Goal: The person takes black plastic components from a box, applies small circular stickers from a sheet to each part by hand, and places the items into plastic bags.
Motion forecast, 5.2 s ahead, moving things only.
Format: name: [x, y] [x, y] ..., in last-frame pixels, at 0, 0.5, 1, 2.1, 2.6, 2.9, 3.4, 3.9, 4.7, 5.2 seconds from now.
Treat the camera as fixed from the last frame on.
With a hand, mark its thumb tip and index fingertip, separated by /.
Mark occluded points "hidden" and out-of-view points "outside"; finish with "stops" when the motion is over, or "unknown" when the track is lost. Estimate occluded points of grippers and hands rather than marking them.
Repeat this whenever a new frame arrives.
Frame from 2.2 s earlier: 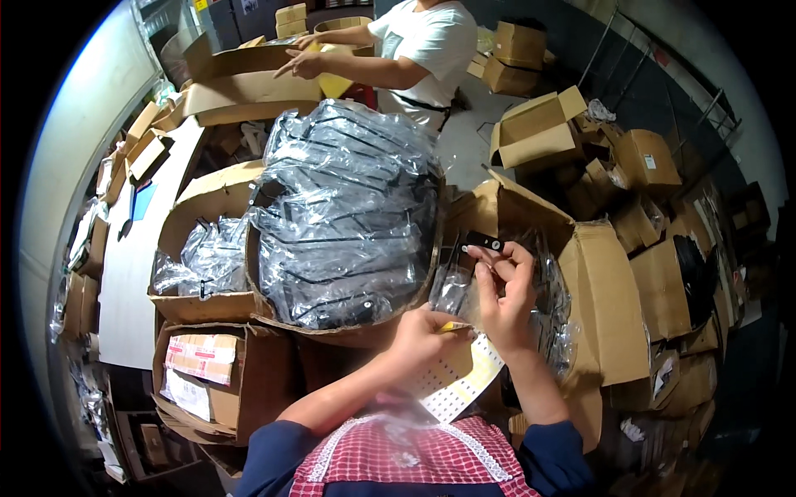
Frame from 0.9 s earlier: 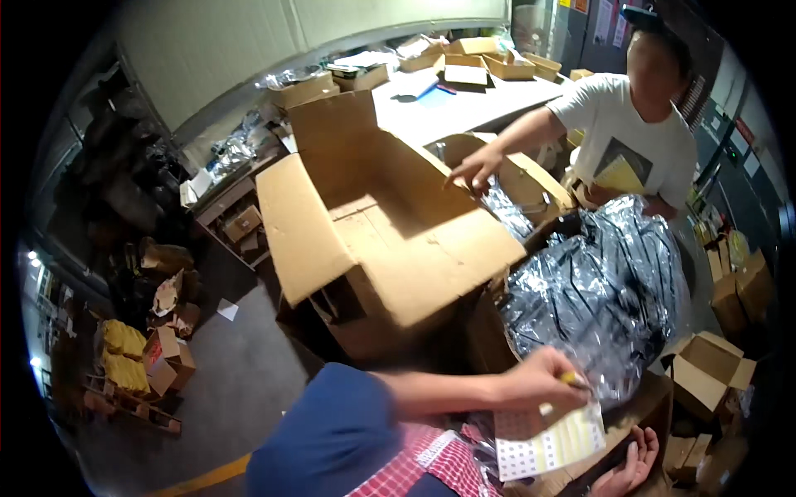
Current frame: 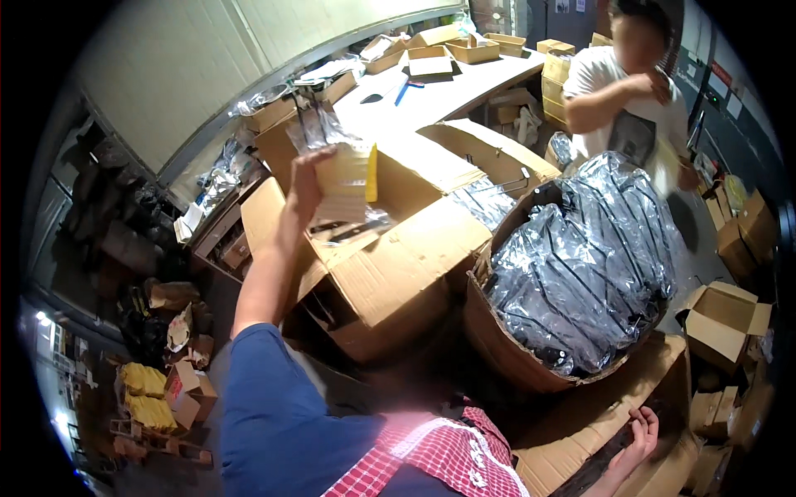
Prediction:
yellow-backed sticker sheet: [346, 181] [317, 168] [462, 396] [536, 436] [543, 455] [546, 480] [577, 463] [555, 453] [553, 457] [561, 454]
bagged black parts: [333, 168] [349, 226] hidden hidden hidden hidden hidden hidden hidden hidden
bagged black parts: hidden hidden hidden [611, 495] outside outside [605, 398] [598, 392] [604, 394] [622, 407]
left hand: [331, 155]/[339, 148] [300, 155]/[321, 151] [470, 346]/[481, 341] [567, 408]/[567, 420] [576, 430]/[580, 441] [580, 456]/[589, 466] [622, 436]/[623, 439] [588, 425]/[598, 422] [592, 443]/[590, 439] [595, 442]/[602, 431]
right hand: [638, 421]/[645, 409] [628, 438]/[632, 430] [565, 442]/[573, 445] outside/[627, 496] outside unknown

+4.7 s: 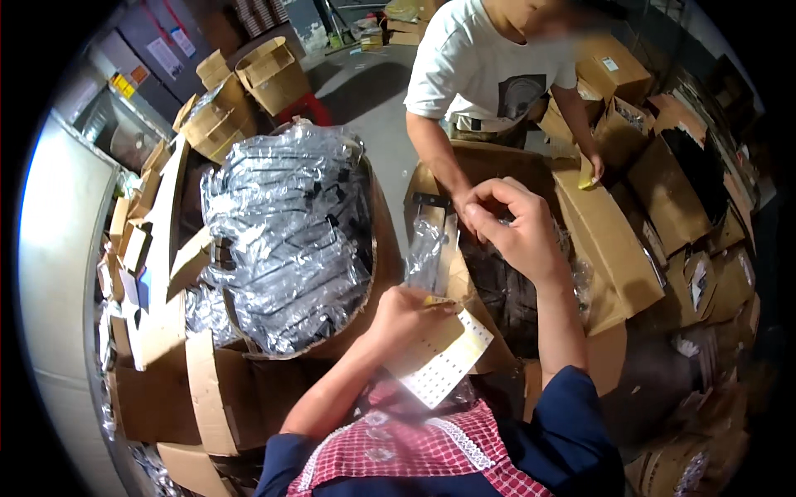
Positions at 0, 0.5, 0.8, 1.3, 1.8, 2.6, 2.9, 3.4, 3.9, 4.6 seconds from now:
yellow-backed sticker sheet: [440, 355] [438, 348] [439, 353] [437, 369] [430, 372] [400, 371] [403, 363] [134, 392] [135, 416] [425, 449]
bagged black parts: [427, 261] [442, 251] [439, 259] [424, 280] [414, 280] [393, 293] [357, 284] [155, 393] [195, 407] hidden
large cardboard box of dark parts: [529, 261] [529, 261] [529, 261] [529, 261] [529, 261] [529, 261] [529, 261] [529, 261] [529, 261] [500, 293]
left hand: [449, 307]/[448, 306] [447, 306]/[444, 290] [441, 314]/[440, 297] [434, 334]/[438, 329] [425, 333]/[427, 330] [382, 343]/[403, 342] [367, 328]/[379, 323] [123, 402]/[125, 388] [141, 433]/[140, 418] [384, 450]/[383, 434]
right hand: [477, 204]/[477, 203] [482, 202]/[487, 201] [499, 189]/[509, 205] [450, 227]/[450, 206] [452, 253]/[446, 246] [429, 247]/[434, 253] [395, 294]/[393, 291] [458, 207]/[455, 213] [536, 410]/[538, 369] [450, 409]/[451, 398]

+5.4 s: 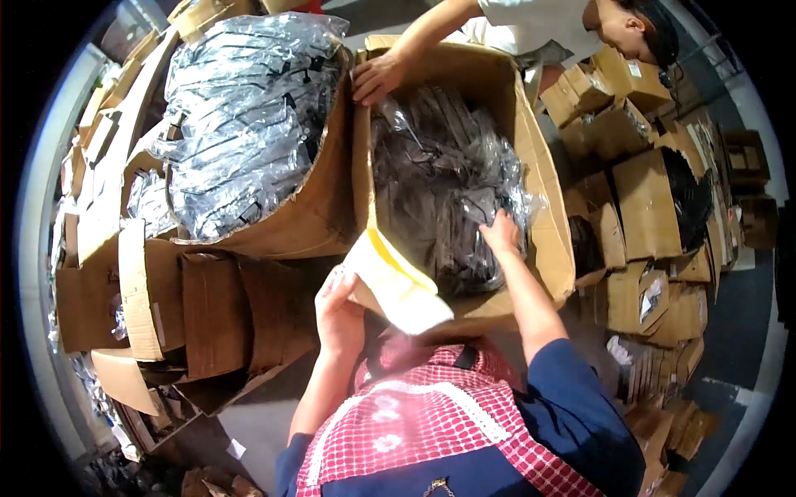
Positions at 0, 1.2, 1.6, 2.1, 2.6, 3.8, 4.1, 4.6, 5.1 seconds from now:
yellow-backed sticker sheet: [393, 281] [513, 231] [490, 259] [484, 275] [487, 275] [489, 276] [490, 275] [488, 286] [475, 254]
bagged black parts: [483, 230] [485, 213] [402, 186] [416, 185] [430, 182] [421, 185] [423, 183] [424, 187] [408, 188]
left hand: [350, 277]/[357, 264] [483, 215]/[489, 192] [474, 223]/[476, 221] [475, 237]/[472, 231] [479, 236]/[477, 232] [475, 238]/[475, 235] [482, 235]/[478, 234] [478, 237]/[476, 235] [463, 220]/[461, 217]
right hand: [484, 229]/[502, 216] [516, 251]/[507, 229] [582, 214]/[575, 204] [532, 234]/[533, 225] [543, 183]/[545, 175] [509, 191]/[510, 188] [498, 181]/[504, 174] [496, 232]/[500, 225] [503, 291]/[503, 282]

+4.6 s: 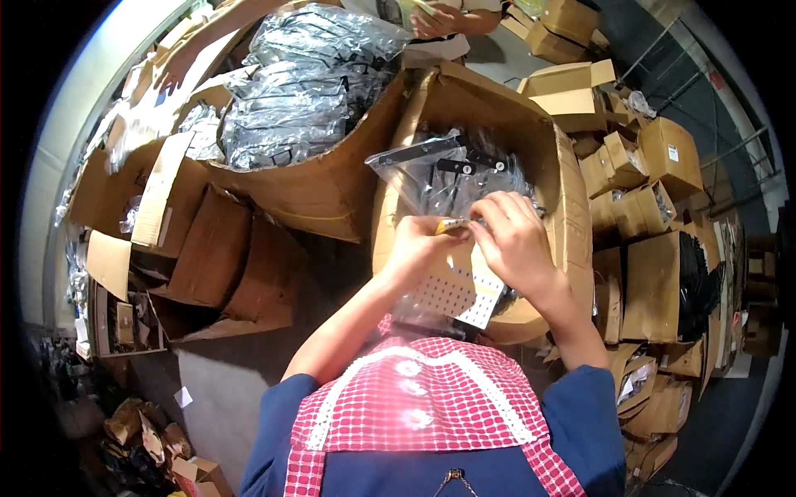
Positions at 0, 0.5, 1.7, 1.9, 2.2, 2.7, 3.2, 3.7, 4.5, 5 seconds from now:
yellow-backed sticker sheet: [460, 278] [460, 256] [481, 255] [418, 220] [139, 181] [130, 213] [176, 237] [363, 302] [398, 288] [473, 252]
bagged black parts: [435, 193] [422, 192] [434, 194] [368, 182] [143, 225] [151, 201] hidden hidden hidden hidden
bagged black parts: hidden hidden hidden hidden hidden hidden hidden hidden [532, 183] [537, 221]
left hand: [463, 233]/[464, 234] [457, 221]/[457, 220] [461, 221]/[464, 217] [378, 189]/[394, 179] [116, 185]/[125, 176] [103, 222]/[104, 219] [133, 230]/[144, 222] [330, 288]/[333, 279] [356, 264]/[366, 257] [438, 213]/[455, 203]
right hand: [477, 226]/[482, 219] [471, 280]/[473, 271] [523, 275]/[532, 274] [513, 273]/[519, 277] [497, 258]/[501, 264] [506, 274]/[511, 268] [474, 257]/[479, 254] [440, 229]/[445, 233] [539, 207]/[543, 179] [564, 266]/[578, 243]

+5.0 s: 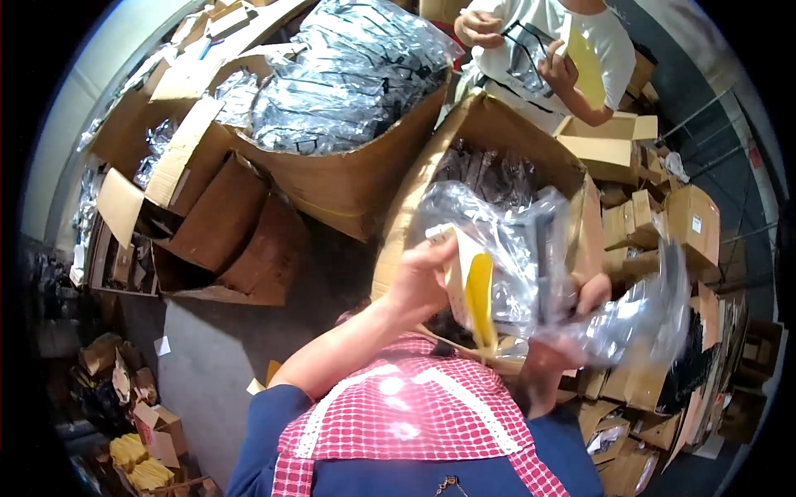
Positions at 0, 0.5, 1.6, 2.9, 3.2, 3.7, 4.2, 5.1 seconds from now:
yellow-backed sticker sheet: [470, 288] [399, 304] [432, 320] [431, 344] [429, 346] [434, 351] stops
bagged black parts: [541, 273] [423, 238] [426, 222] [442, 228] [441, 230] [441, 232] [440, 238] [435, 237]
left hand: [444, 242]/[465, 234] [417, 269]/[428, 263] [438, 277]/[444, 270] [450, 294]/[451, 288] [451, 299]/[450, 290] [449, 303]/[448, 291] [449, 312]/[452, 297] [445, 302]/[450, 297]
right hand: [556, 325]/[577, 305] [552, 271]/[552, 249] [492, 305]/[476, 302] [456, 285]/[461, 275] [453, 293]/[458, 279] [450, 299]/[457, 285] [453, 314]/[462, 296] [452, 295]/[454, 280]

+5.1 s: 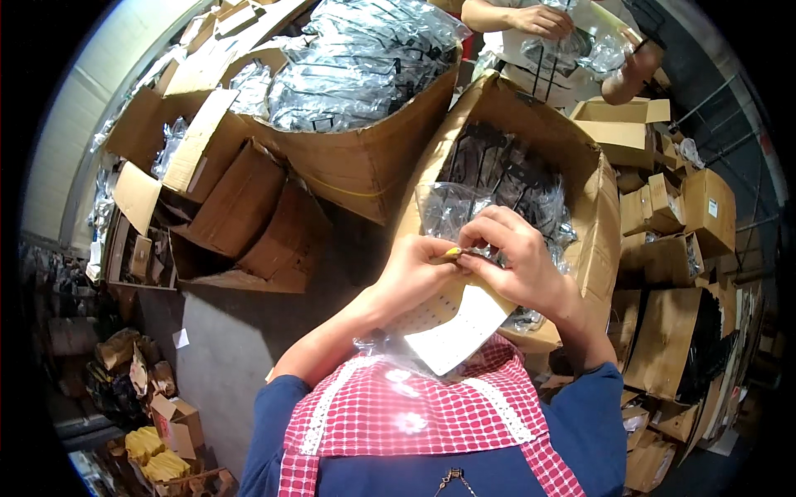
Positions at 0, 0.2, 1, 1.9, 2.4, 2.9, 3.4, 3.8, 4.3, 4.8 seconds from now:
yellow-backed sticker sheet: [453, 319] [449, 318] [453, 314] [454, 311] [196, 151] [136, 163] [199, 163] [415, 272] [482, 228] [467, 279]
bagged black parts: [453, 211] [451, 211] [462, 219] [464, 218] [226, 187] [169, 148] hidden hidden hidden hidden
bagged black parts: hidden hidden hidden hidden hidden hidden hidden [494, 209] [503, 168] [443, 188]
left hand: [464, 267]/[469, 263] [465, 266]/[469, 262] [454, 267]/[465, 254] [459, 263]/[468, 252] [174, 150]/[183, 139] [117, 167]/[120, 162] [170, 158]/[182, 151] [402, 252]/[420, 240] [475, 199]/[476, 190] [458, 240]/[459, 230]
right hand: [471, 257]/[473, 241] [472, 260]/[474, 247] [532, 181]/[540, 177] [512, 129]/[530, 119] [544, 205]/[548, 208] [542, 274]/[543, 276] [478, 239]/[491, 235] [508, 227]/[501, 212] [605, 175]/[574, 168] [502, 255]/[513, 216]

